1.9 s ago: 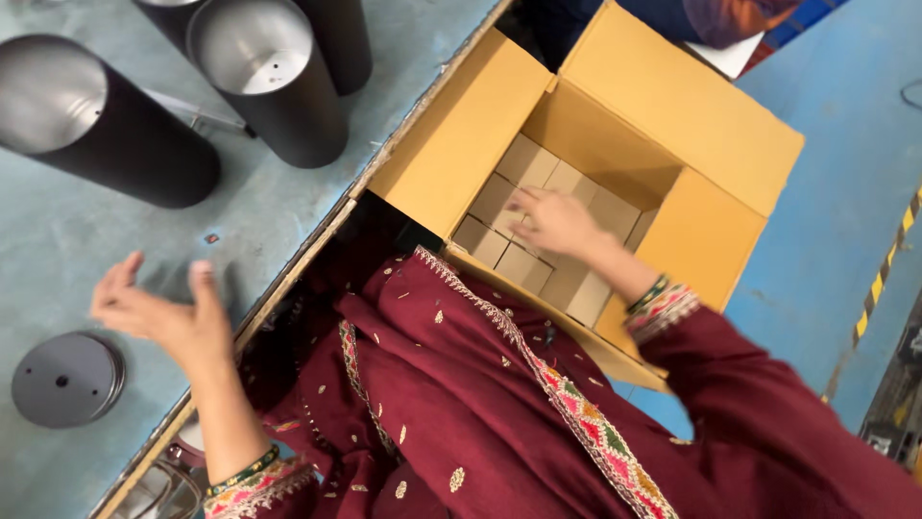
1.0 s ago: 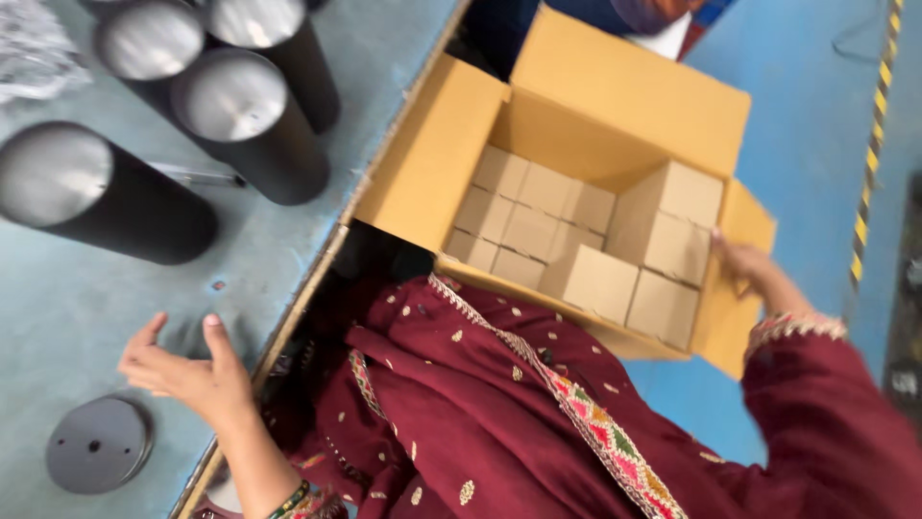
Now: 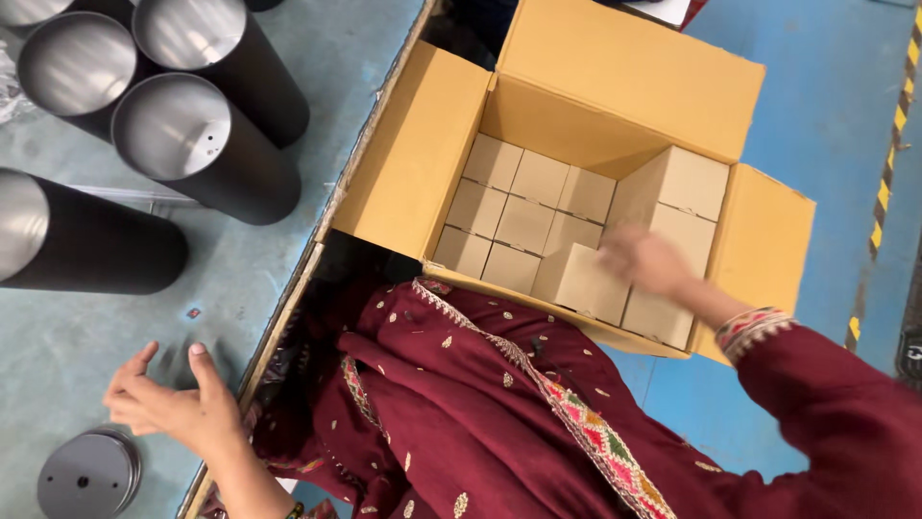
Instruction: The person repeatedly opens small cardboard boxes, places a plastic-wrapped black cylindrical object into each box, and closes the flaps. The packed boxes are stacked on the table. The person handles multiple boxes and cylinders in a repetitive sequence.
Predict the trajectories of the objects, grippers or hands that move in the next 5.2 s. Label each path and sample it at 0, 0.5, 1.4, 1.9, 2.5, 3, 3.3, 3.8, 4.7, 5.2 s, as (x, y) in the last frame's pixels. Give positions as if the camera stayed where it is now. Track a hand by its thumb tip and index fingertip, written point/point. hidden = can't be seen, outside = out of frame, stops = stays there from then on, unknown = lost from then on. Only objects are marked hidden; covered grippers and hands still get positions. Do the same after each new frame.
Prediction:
small brown cardboard box: (583, 280) (581, 256) (252, 298) (227, 300) (222, 296) (225, 305) (229, 301) (219, 295) (184, 313) (180, 322)
left hand: (204, 357)/(162, 357) (210, 349)/(167, 348) (296, 367)/(220, 369) (283, 310)/(162, 334) (268, 306)/(173, 342) (216, 350)/(137, 374) (206, 342)/(163, 353) (200, 346)/(181, 371) (130, 414)/(65, 455) (58, 364)/outside
right hand: (609, 255)/(620, 232) (588, 271)/(584, 202) (242, 321)/(122, 243) (148, 309)/(105, 288) (143, 308)/(92, 290) (153, 313)/(101, 290) (146, 314)/(100, 302) (228, 353)/(161, 328) (73, 224)/(70, 231) (43, 232)/(31, 239)

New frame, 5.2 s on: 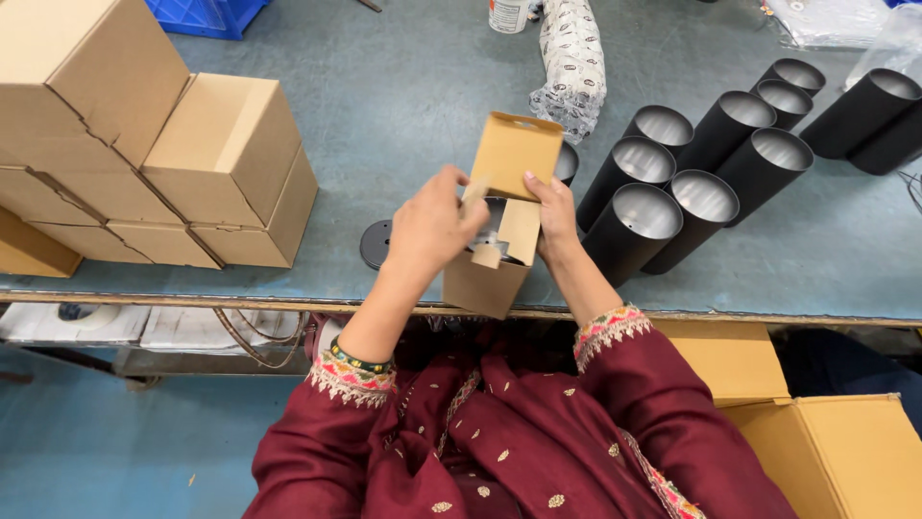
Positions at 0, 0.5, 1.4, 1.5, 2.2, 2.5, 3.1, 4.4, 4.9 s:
black metal cylinder: hidden (495, 223) (495, 223) (495, 223) (495, 223) (495, 223) (495, 223) (497, 223) (491, 198)
clear plastic bag: hidden (492, 228) (492, 228) (492, 228) (514, 228) (501, 228) (487, 227) (496, 231) (479, 221)
left hand: (474, 209)/(458, 182) (432, 225)/(431, 208) (451, 220)/(467, 217) (450, 222)/(467, 219) (493, 242)/(493, 242) (498, 242)/(497, 245) (485, 201)/(493, 193) (501, 279)/(473, 180) (498, 277)/(449, 172)
right hand: (528, 174)/(518, 170) (500, 187)/(527, 147) (574, 240)/(565, 231) (578, 251)/(574, 242) (544, 230)/(542, 222) (520, 243)/(519, 231) (526, 234)/(518, 230) (544, 243)/(534, 236) (526, 231)/(530, 217)

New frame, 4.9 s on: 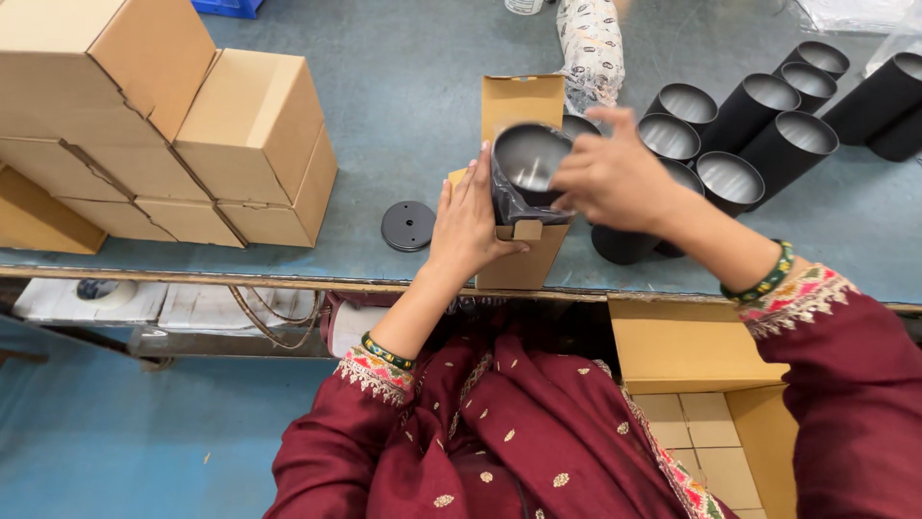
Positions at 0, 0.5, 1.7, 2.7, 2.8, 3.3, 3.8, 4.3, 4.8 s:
small brown cardboard box: (521, 231) (516, 219) (510, 230) (500, 231) (500, 232) (508, 230) (504, 224) stops
black metal cylinder: (530, 173) (735, 104) (586, 168) stops
clear plastic bag: (511, 199) (524, 165) (522, 181) (495, 213) (495, 213) hidden hidden hidden hidden
left hand: (527, 256)/(483, 149) (516, 238)/(498, 208) (519, 200)/(507, 134) (429, 157)/(397, 132) (459, 172)/(428, 140) (530, 261)/(515, 211) (507, 263)/(503, 254) (502, 266)/(496, 253) (497, 246)/(480, 232)
right hand: (560, 208)/(565, 194) (768, 155)/(817, 122) (555, 204)/(557, 175) (513, 250)/(527, 202) (514, 250)/(528, 202) (590, 149)/(586, 116) (517, 223)/(509, 204) (522, 217)/(508, 211) (517, 230)/(502, 222)

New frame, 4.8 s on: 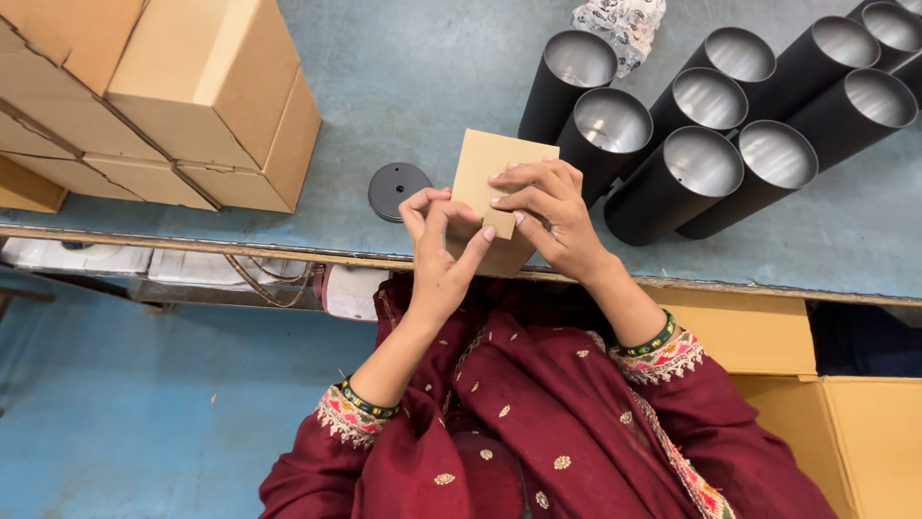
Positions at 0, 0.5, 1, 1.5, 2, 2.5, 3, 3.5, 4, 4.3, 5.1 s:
small brown cardboard box: (500, 203) (499, 202) (487, 202) (497, 220) (501, 219) (500, 218) (496, 210) (471, 187) (113, 43) hidden hidden
left hand: (490, 234)/(471, 217) (490, 232)/(457, 201) (500, 217)/(471, 147) (478, 255)/(535, 140) (483, 247)/(524, 153) (489, 252)/(522, 162) (497, 225)/(512, 168) (480, 212)/(468, 117) (221, 50)/(79, 45) (313, 136)/(218, 125) (476, 239)/(473, 200)
right hand: (514, 217)/(497, 207) (490, 247)/(499, 204) (495, 231)/(503, 195) (496, 234)/(505, 201) (497, 235)/(502, 198) (495, 237)/(502, 205) (499, 221)/(503, 203) (590, 239)/(596, 194) (614, 288)/(635, 266) (632, 342)/(646, 330) outside

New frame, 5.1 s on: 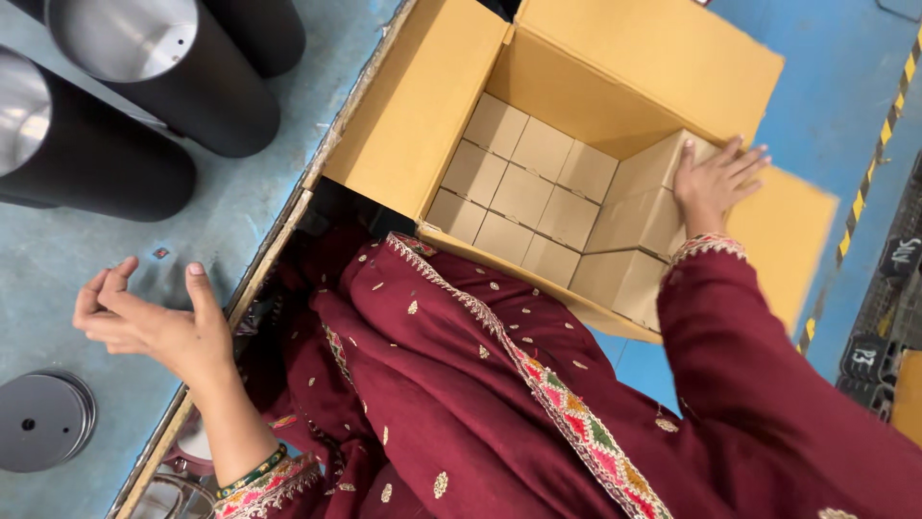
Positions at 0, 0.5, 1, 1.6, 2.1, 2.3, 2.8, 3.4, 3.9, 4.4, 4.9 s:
small brown cardboard box: (674, 173) (665, 156) (356, 164) (144, 236) (145, 260) (146, 264) (152, 258) (144, 239) (145, 245) (147, 254) (143, 226)
clear plastic bag: hidden hidden hidden hidden hidden hidden hidden (49, 316) (57, 327) (15, 298) (15, 298)
left hand: (200, 282)/(135, 270) (213, 260)/(149, 253) (290, 284)/(197, 282) (66, 289)/outside (132, 305)/(94, 309) (145, 289)/(81, 307) (152, 289)/(78, 291) (145, 300)/(82, 299) (97, 280)/(26, 273) outside outside
right hand: (688, 131)/(749, 128) (635, 132)/(692, 90) (395, 162)/(350, 41) (134, 228)/(49, 131) (197, 305)/outside (215, 301)/(41, 283) (217, 302)/(76, 287) outside (103, 7)/outside (202, 244)/(111, 246) (226, 181)/(191, 151)

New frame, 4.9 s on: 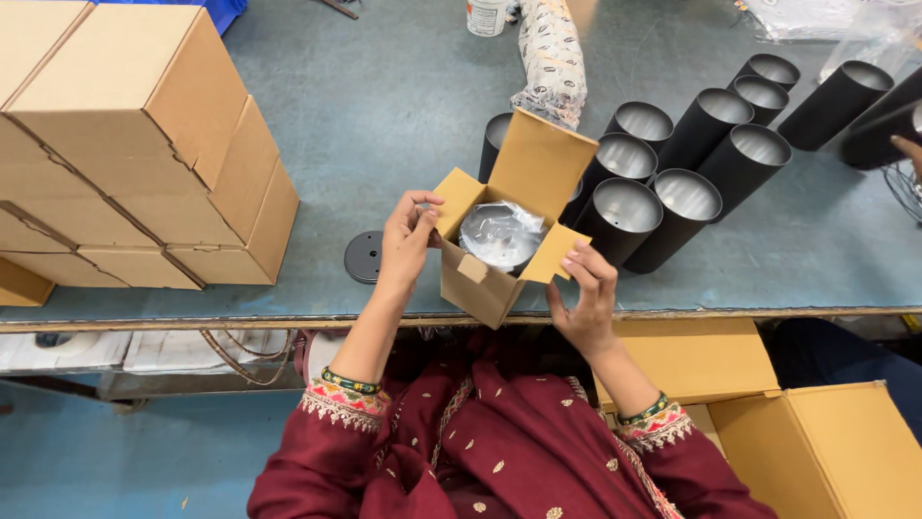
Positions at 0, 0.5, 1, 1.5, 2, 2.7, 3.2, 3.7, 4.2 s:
black metal cylinder: (501, 238) (501, 238) (501, 238) (501, 238) (501, 238) (501, 238) (509, 226) (547, 174) (639, 278)
clear plastic bag: (501, 234) (504, 221) (508, 232) (504, 236) (487, 220) (503, 235) (507, 225) (518, 219) (509, 213)
left hand: (437, 209)/(442, 201) (499, 245)/(498, 242) (482, 232)/(480, 232) (491, 236)/(498, 234) (471, 182)/(474, 167) (493, 250)/(485, 251) (517, 286)/(495, 175) (519, 261)/(480, 162) (471, 253)/(479, 238)
right hand: (541, 280)/(559, 260) (519, 258)/(518, 256) (541, 230)/(547, 223) (528, 249)/(530, 232) (501, 234)/(519, 231) (524, 261)/(516, 251) (521, 261)/(519, 252) (572, 204)/(592, 174) (651, 299)/(670, 275)

